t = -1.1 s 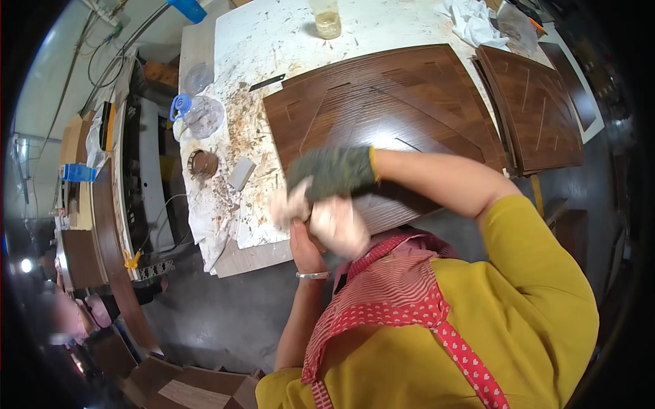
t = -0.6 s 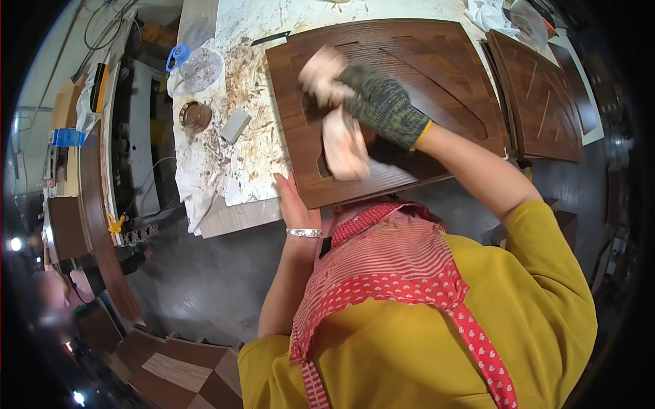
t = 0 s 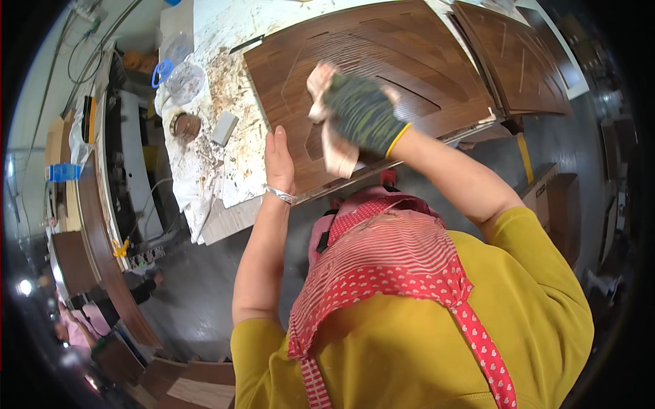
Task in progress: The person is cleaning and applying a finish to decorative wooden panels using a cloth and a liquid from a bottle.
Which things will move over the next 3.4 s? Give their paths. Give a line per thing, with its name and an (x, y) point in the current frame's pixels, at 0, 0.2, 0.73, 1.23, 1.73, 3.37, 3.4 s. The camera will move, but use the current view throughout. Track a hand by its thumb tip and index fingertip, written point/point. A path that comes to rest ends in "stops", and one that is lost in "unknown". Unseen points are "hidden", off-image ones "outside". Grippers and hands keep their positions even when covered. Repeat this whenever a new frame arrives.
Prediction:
stained pale pink cloth: (330, 118) (314, 162) (343, 97) (401, 76) (388, 102) (402, 45) (382, 27)
left hand: (276, 128)/(283, 128) (276, 129)/(283, 129) (283, 127)/(290, 134) (288, 128)/(295, 132) (283, 129)/(290, 131) (408, 157)/(385, 106) (409, 157)/(386, 106)
right hand: (333, 119)/(331, 105) (306, 154)/(298, 134) (336, 98)/(332, 78) (394, 90)/(392, 76) (384, 123)/(388, 113) (424, 62)/(405, 55) (406, 40)/(381, 40)

